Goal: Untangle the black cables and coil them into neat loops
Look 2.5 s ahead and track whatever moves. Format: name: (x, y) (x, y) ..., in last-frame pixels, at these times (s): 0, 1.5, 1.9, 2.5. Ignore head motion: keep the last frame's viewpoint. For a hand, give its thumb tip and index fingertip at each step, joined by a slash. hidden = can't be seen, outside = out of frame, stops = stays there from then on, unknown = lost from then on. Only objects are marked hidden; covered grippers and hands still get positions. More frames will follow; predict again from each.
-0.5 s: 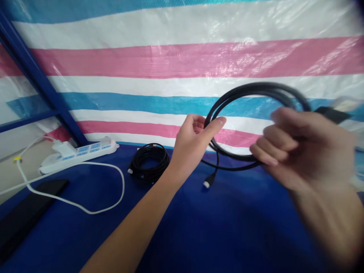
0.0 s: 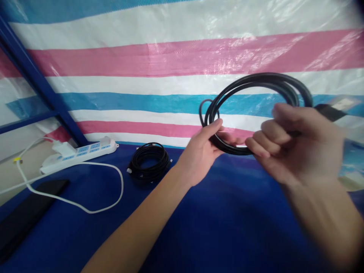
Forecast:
black HDMI cable: (259, 114) (228, 158) (304, 124) (229, 144)
left hand: (222, 119)/(228, 133) (250, 141)/(236, 156) (214, 162)/(222, 138) (232, 140)/(223, 141)
right hand: (276, 106)/(302, 134) (226, 140)/(224, 141) (259, 121)/(274, 121) (231, 132)/(236, 123)

